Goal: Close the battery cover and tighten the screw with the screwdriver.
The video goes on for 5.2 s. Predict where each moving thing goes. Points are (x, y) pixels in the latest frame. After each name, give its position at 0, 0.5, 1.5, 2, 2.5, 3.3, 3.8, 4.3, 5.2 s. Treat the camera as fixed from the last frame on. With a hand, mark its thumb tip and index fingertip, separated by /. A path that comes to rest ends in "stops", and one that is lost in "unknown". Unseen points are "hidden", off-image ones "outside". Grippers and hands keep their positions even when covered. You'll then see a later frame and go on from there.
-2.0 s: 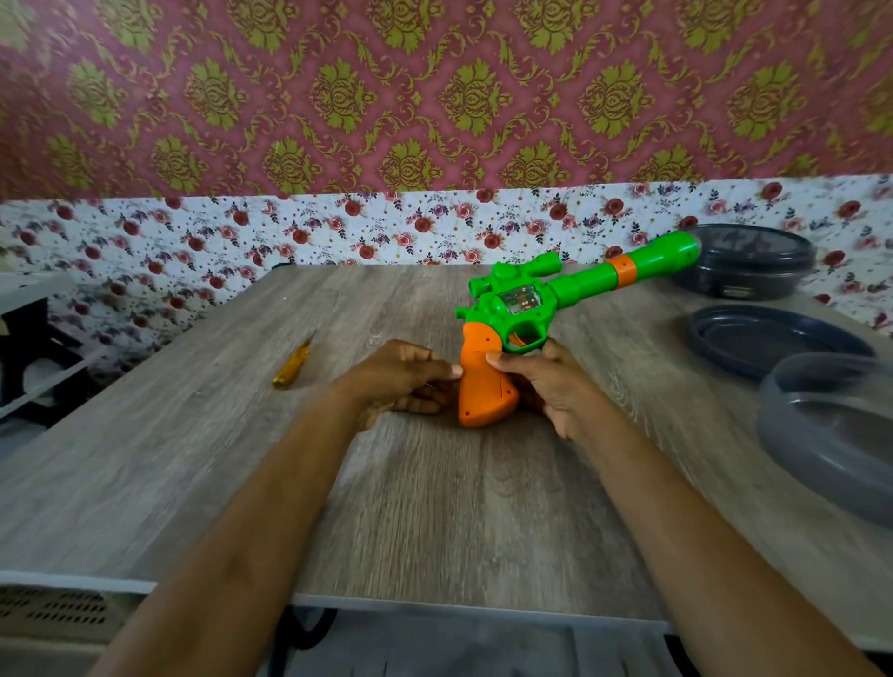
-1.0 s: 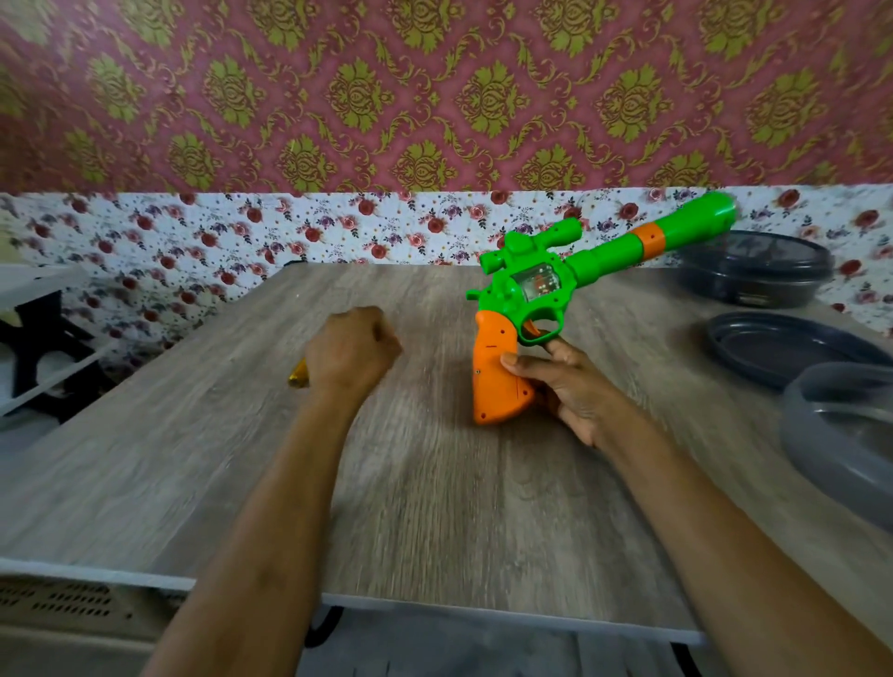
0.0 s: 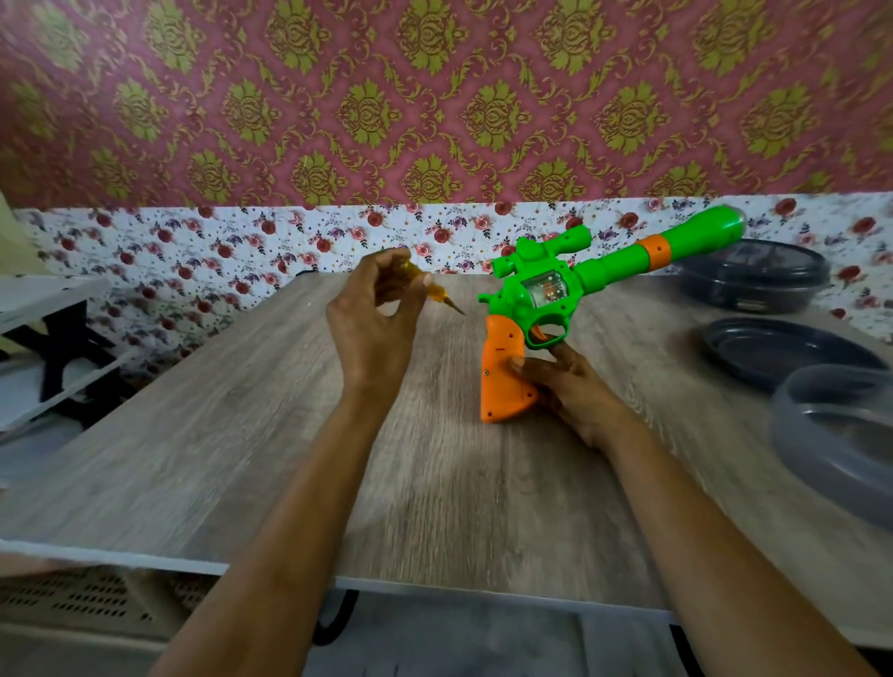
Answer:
yellow screwdriver: (433, 289) (460, 338) (481, 358) (478, 354) (478, 353) (473, 352) (469, 351) stops
left hand: (422, 270)/(405, 253) (441, 327)/(427, 297) (459, 332)/(451, 304) (450, 331)/(452, 285) (443, 328)/(445, 280) (442, 326)/(444, 282) (435, 327)/(436, 279) (436, 327)/(443, 287) (431, 326)/(428, 279)

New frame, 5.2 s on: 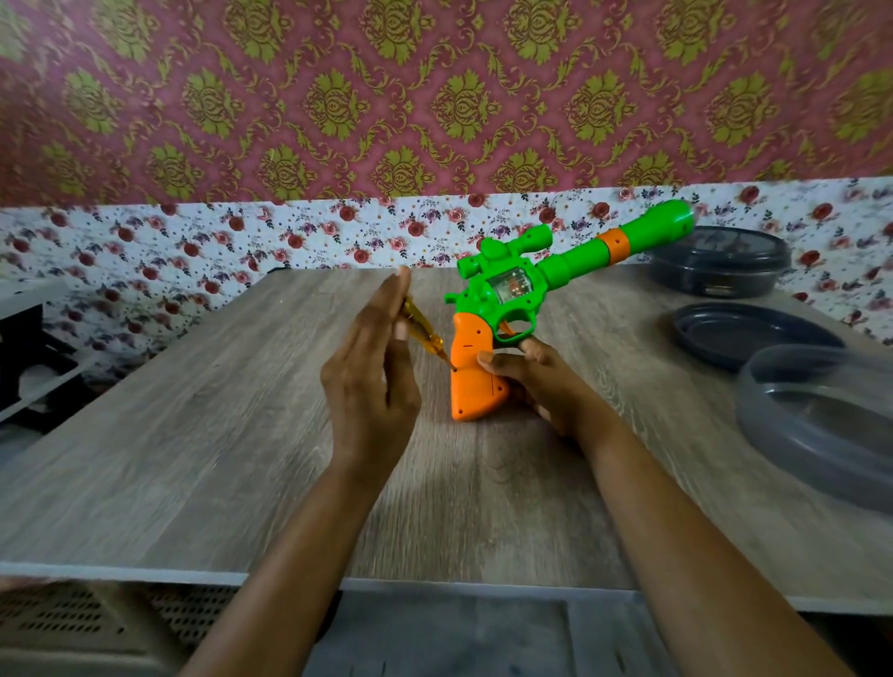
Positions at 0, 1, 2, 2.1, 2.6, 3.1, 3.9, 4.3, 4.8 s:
left hand: (397, 317)/(393, 269) (414, 317)/(411, 296) (405, 316)/(407, 290) (396, 319)/(397, 276) (396, 323)/(409, 277) (416, 319)/(420, 281) (395, 318)/(407, 279) (403, 318)/(410, 272) (402, 323)/(408, 273)

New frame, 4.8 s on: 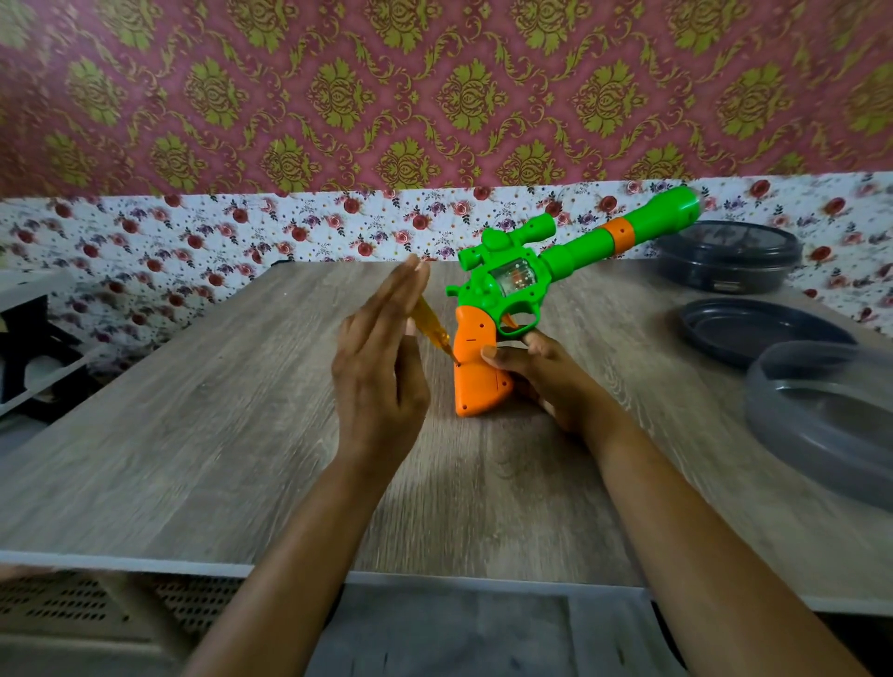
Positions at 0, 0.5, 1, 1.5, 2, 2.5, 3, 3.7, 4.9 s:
yellow screwdriver: (431, 327) (436, 330) (436, 326) (433, 327) (440, 342) (435, 336) (435, 334) (444, 344) (434, 328)
left hand: (407, 316)/(414, 264) (416, 312)/(420, 269) (430, 314)/(429, 273) (433, 313)/(436, 293) (423, 313)/(430, 289) (419, 312)/(424, 275) (418, 312)/(416, 266) (424, 312)/(437, 291) (414, 315)/(424, 273)

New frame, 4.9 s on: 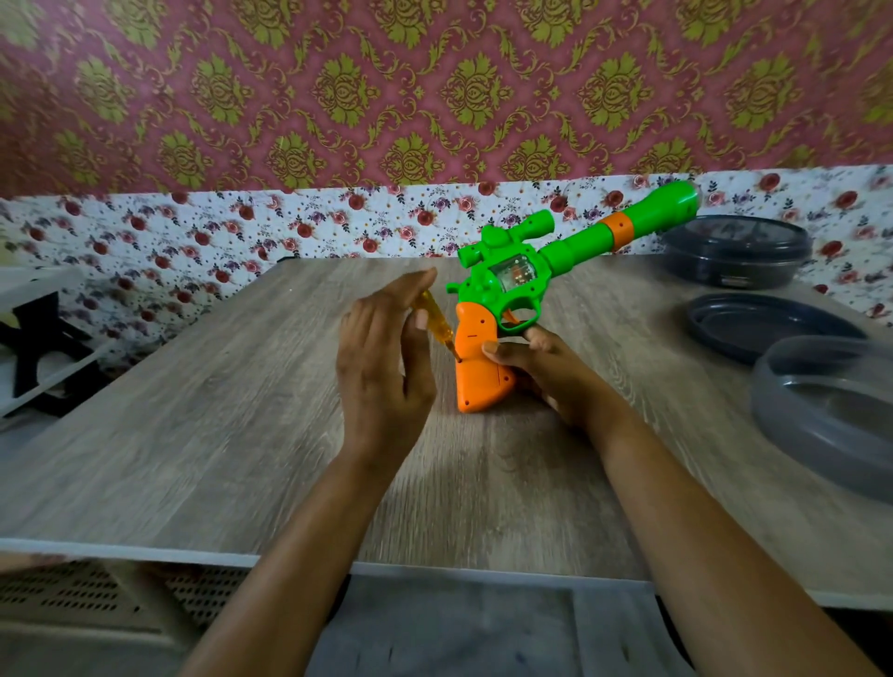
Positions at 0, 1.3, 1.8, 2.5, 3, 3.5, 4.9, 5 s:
green and orange toy gun: (520, 275) (522, 277) (521, 277) (528, 261) stops
yellow screwdriver: (437, 321) (447, 341) (439, 330) (441, 329) (455, 329) hidden (452, 334) (448, 335)
left hand: (417, 309)/(427, 267) (439, 308)/(441, 284) (424, 306)/(425, 274) (427, 310)/(441, 270) (443, 319)/(460, 281) (445, 320)/(460, 284) (434, 312)/(447, 274) (432, 309)/(445, 282)
right hand: (482, 345)/(482, 323) (482, 346)/(482, 323) (482, 345)/(482, 323) (485, 341)/(484, 309) (486, 338)/(491, 306) (490, 337)/(493, 305) (487, 337)/(488, 310) (488, 338)/(487, 310)

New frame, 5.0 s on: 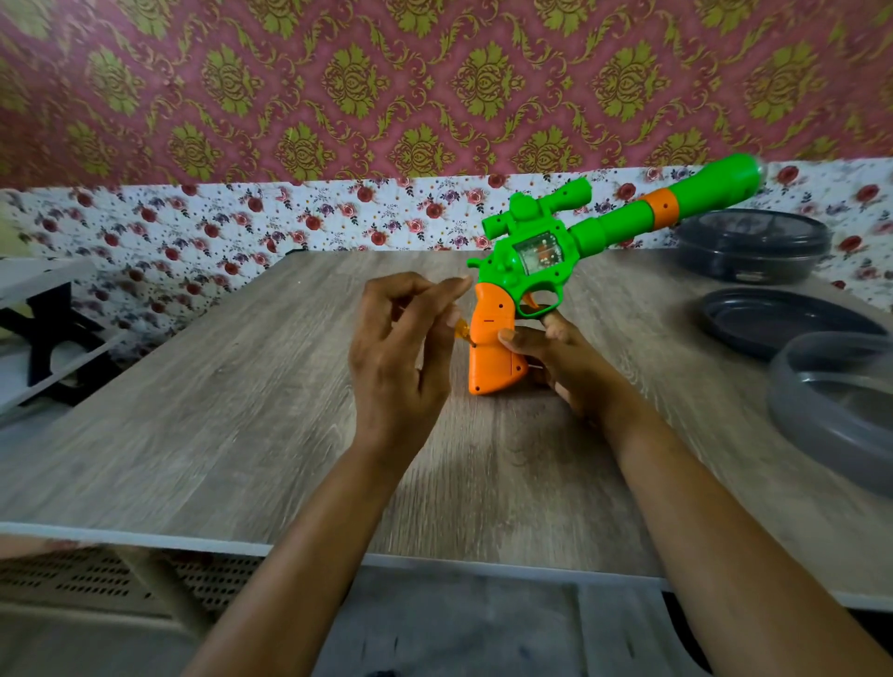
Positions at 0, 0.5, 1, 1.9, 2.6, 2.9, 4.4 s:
green and orange toy gun: (544, 257) (542, 257) (543, 258) (543, 258) (544, 259) (543, 258) (520, 273)
yellow screwdriver: (459, 327) (459, 326) (465, 334) (454, 322) (448, 309) (453, 313) (410, 288)
left hand: (444, 300)/(457, 273) (442, 301)/(457, 271) (458, 303)/(469, 274) (434, 296)/(444, 262) (425, 292)/(437, 261) (453, 300)/(455, 279) (424, 300)/(393, 237)
right hand: (498, 331)/(497, 303) (498, 329)/(499, 300) (496, 331)/(497, 303) (495, 332)/(496, 306) (496, 332)/(496, 304) (496, 330)/(497, 302) (480, 346)/(478, 328)

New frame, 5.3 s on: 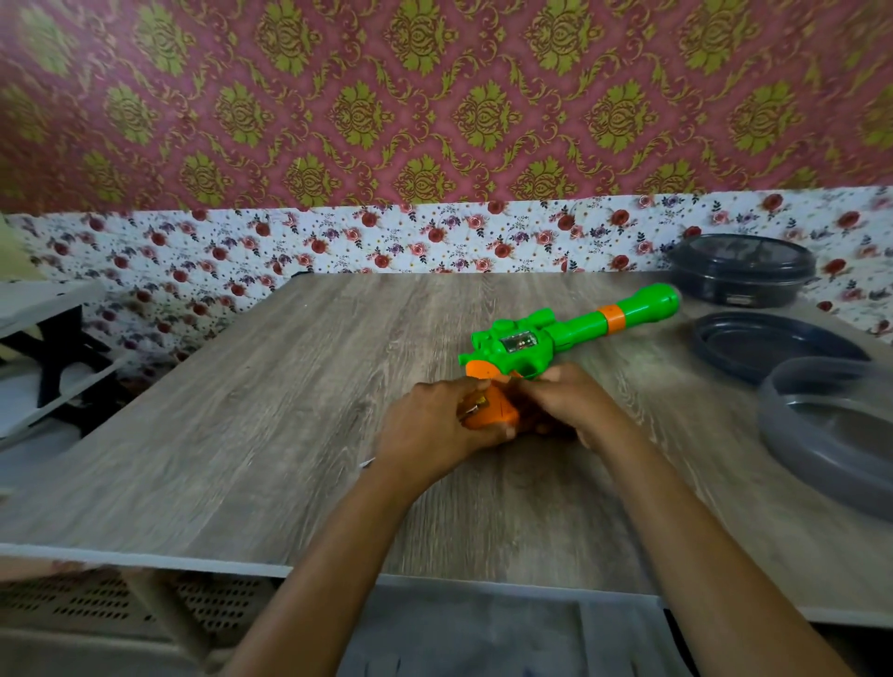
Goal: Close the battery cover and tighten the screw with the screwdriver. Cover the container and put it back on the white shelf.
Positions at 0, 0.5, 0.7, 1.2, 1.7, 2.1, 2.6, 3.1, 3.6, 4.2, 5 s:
green and orange toy gun: (526, 343) (530, 346) (513, 345) (345, 342) (251, 338) (236, 336) (351, 309) stops
yellow screwdriver: (465, 412) (458, 396) (465, 390) (298, 402) (210, 397) (197, 390) (526, 346) (717, 370) (634, 318) (444, 320) (552, 321)
clear round plastic container: (832, 431) (832, 431) (832, 431) (832, 431) (832, 431) (832, 431) (832, 431) (800, 423) (726, 404) (604, 402) (592, 420)
dark round container lid: (776, 345) (776, 345) (776, 345) (776, 345) (776, 345) (776, 345) (776, 345) (781, 335) (673, 323) (533, 319) (614, 363)
left hand: (513, 424)/(489, 370) (504, 391)/(473, 360) (508, 404)/(474, 359) (335, 395)/(303, 356) (245, 383)/(209, 355) (222, 377)/(193, 365) (516, 347)/(537, 337) (730, 373)/(739, 361) (636, 324)/(635, 318) (461, 269)/(479, 258) (564, 323)/(543, 342)
right hand: (499, 377)/(512, 395) (530, 365)/(556, 328) (518, 364)/(539, 328) (351, 360)/(370, 323) (264, 358)/(282, 324) (278, 368)/(316, 334) (659, 354)/(664, 315) outside (855, 408)/outside (696, 367)/(706, 350) (719, 352)/(682, 361)

